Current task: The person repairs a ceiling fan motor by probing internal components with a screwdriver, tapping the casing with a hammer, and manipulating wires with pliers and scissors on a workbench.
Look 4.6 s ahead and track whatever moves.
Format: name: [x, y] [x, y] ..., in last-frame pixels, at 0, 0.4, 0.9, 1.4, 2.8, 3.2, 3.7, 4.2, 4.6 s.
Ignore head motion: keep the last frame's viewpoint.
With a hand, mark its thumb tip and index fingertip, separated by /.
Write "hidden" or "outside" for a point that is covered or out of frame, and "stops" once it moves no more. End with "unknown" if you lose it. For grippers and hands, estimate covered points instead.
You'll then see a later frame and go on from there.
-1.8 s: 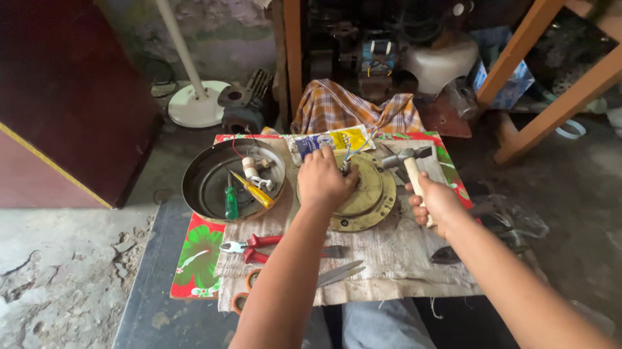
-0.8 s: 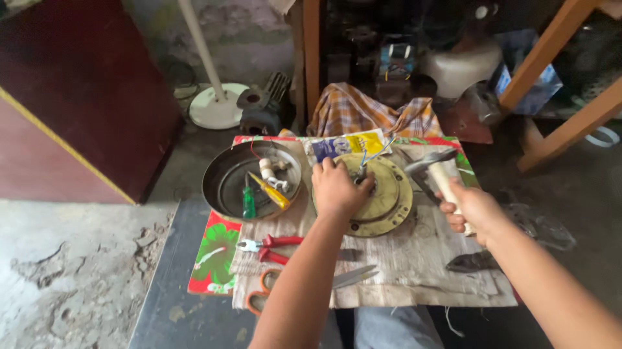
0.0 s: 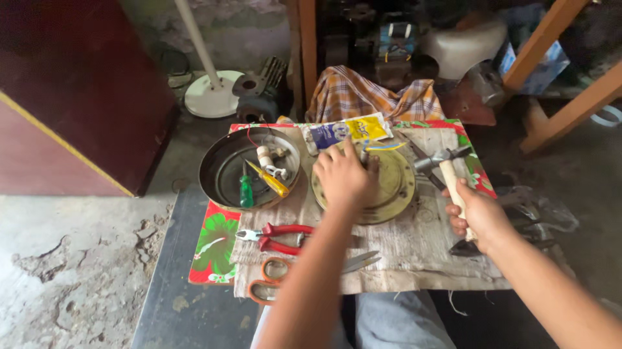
hammer with pale wooden handle: [451, 181] [461, 180] [490, 167] [497, 155] [469, 164] [454, 168] [448, 171] stops
round cream ceiling fan motor with wires: [365, 184] [361, 183] [363, 185] [364, 186] [362, 184] [362, 185] [363, 186] [382, 199] [359, 134]
left hand: [382, 160]/[349, 142] [374, 163]/[337, 154] [372, 162]/[353, 146] [377, 155]/[351, 151] [376, 153]/[353, 150] [378, 159]/[356, 153] [403, 144]/[385, 150] [431, 161]/[418, 161] [396, 65]/[384, 68]
right hand: [462, 180]/[446, 196] [468, 180]/[452, 196] [502, 162]/[477, 175] [502, 153]/[475, 166] [476, 165]/[457, 177] [448, 170]/[459, 165] [386, 176]/[393, 166] [394, 147]/[388, 146] [487, 224]/[486, 218]

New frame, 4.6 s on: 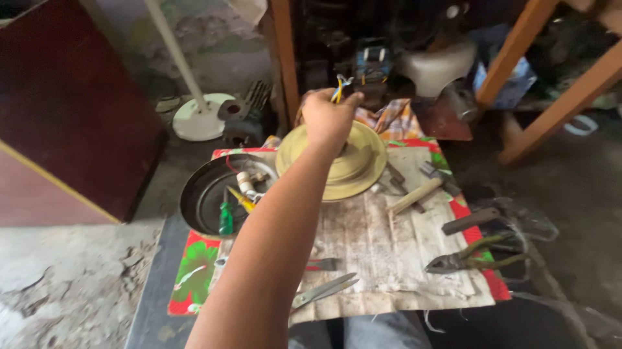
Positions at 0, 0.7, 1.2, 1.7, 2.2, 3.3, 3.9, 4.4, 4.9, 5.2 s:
round cream ceiling fan motor with wires: [331, 159] [333, 180] [337, 196] stops
yellow-handled screwdriver: [244, 202] [244, 202] [244, 202] [239, 198] [402, 193] [401, 176] [397, 195] [398, 184] [392, 184] [393, 187]
left hand: [361, 95]/[351, 97] [371, 122]/[362, 126] [366, 168]/[340, 148] [357, 190]/[330, 169] [346, 185]/[333, 182] stops
right hand: [461, 242]/[460, 235] [495, 338]/[498, 330] [369, 241]/[363, 237] [250, 215]/[244, 203] [411, 202]/[413, 190] [413, 184]/[407, 172] [403, 199]/[397, 194] [409, 182]/[408, 191] [401, 184]/[396, 182] [398, 184]/[391, 185]

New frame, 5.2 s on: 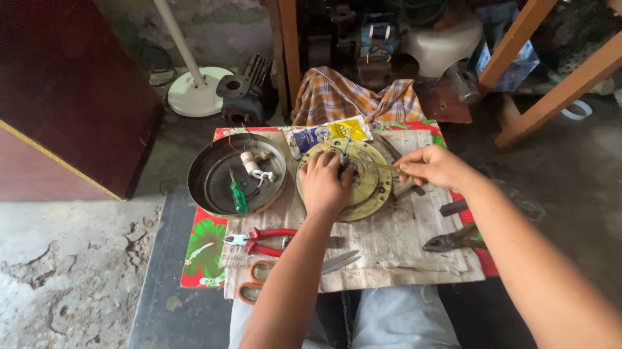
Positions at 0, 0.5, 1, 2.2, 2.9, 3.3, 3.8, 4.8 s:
hammer with pale wooden handle: [411, 181] [411, 181] [411, 181] [411, 181] [423, 189] stops
yellow-handled screwdriver: [396, 169] [392, 168] [391, 169] [284, 128] [418, 194] [400, 161] stops
left hand: [354, 168]/[341, 162] [353, 168]/[340, 161] [352, 169]/[340, 162] [350, 191]/[334, 163] [353, 183]/[330, 158] [350, 183]/[328, 157] [374, 150]/[350, 130] [371, 139]/[363, 140]
right hand: [401, 167]/[394, 167] [399, 166]/[394, 162] [390, 178]/[391, 165] [288, 126]/[276, 108] [427, 166]/[425, 184] [419, 167]/[419, 159] [411, 172]/[412, 157] [410, 172]/[412, 159]

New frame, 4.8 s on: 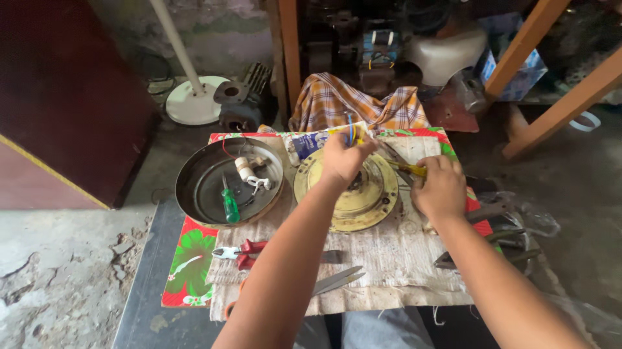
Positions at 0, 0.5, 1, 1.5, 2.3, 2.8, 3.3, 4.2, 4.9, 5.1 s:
yellow-handled screwdriver: [409, 169] [409, 168] [409, 170] [414, 155] [404, 182] [401, 182] [392, 181] [385, 162] [379, 189] [391, 167]
left hand: [377, 142]/[368, 143] [381, 146]/[365, 146] [367, 157]/[355, 146] [354, 172]/[357, 161] [347, 172]/[340, 168] [346, 172]/[339, 167] [352, 178]/[338, 162] [376, 212]/[320, 161] [378, 213]/[336, 154] [375, 212]/[336, 156]
right hand: [419, 179]/[420, 165] [418, 179]/[420, 165] [421, 180]/[420, 165] [432, 169]/[435, 159] [418, 187]/[421, 183] [415, 193]/[418, 184] [403, 184]/[398, 174] [396, 170]/[387, 155] [389, 205]/[391, 188] [403, 176]/[396, 160]

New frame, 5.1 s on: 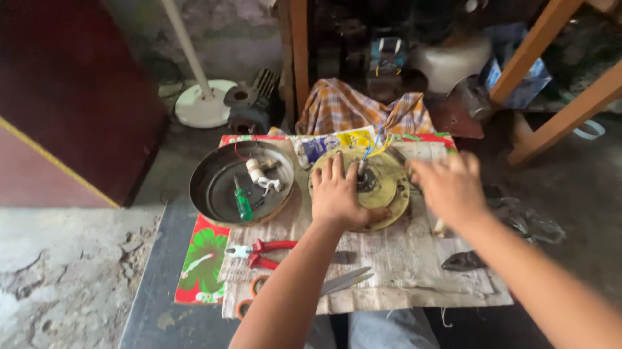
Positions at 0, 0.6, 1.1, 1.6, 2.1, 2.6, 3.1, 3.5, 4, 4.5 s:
yellow-handled screwdriver: [406, 170] [382, 144] [414, 177] [375, 136] [414, 184] [373, 127] [404, 197] [392, 140] [408, 183] [395, 145]
right hand: [418, 179]/[411, 163] [386, 143]/[387, 129] [427, 190]/[429, 174] [391, 147]/[376, 118] [430, 207]/[435, 183] [383, 132]/[367, 118] [412, 224]/[428, 217] [406, 137]/[397, 127] [410, 216]/[419, 184] [405, 146]/[399, 137]

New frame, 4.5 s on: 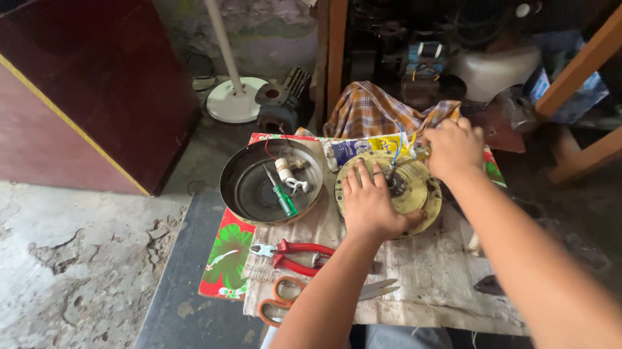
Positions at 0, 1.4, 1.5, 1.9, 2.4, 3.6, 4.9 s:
yellow-handled screwdriver: [424, 155] [427, 161] [438, 177] [439, 181] [414, 149] [430, 156] [437, 181]
left hand: [422, 215]/[369, 162] [423, 216]/[377, 161] [427, 216]/[379, 163] [424, 215]/[382, 169] [426, 203]/[383, 157] [429, 216]/[385, 155] [427, 213]/[378, 156]
right hand: [434, 157]/[428, 146] [434, 170]/[436, 154] [444, 186]/[450, 178] [449, 189]/[456, 178] [430, 160]/[428, 134] [452, 169]/[444, 141] [461, 221]/[458, 175]

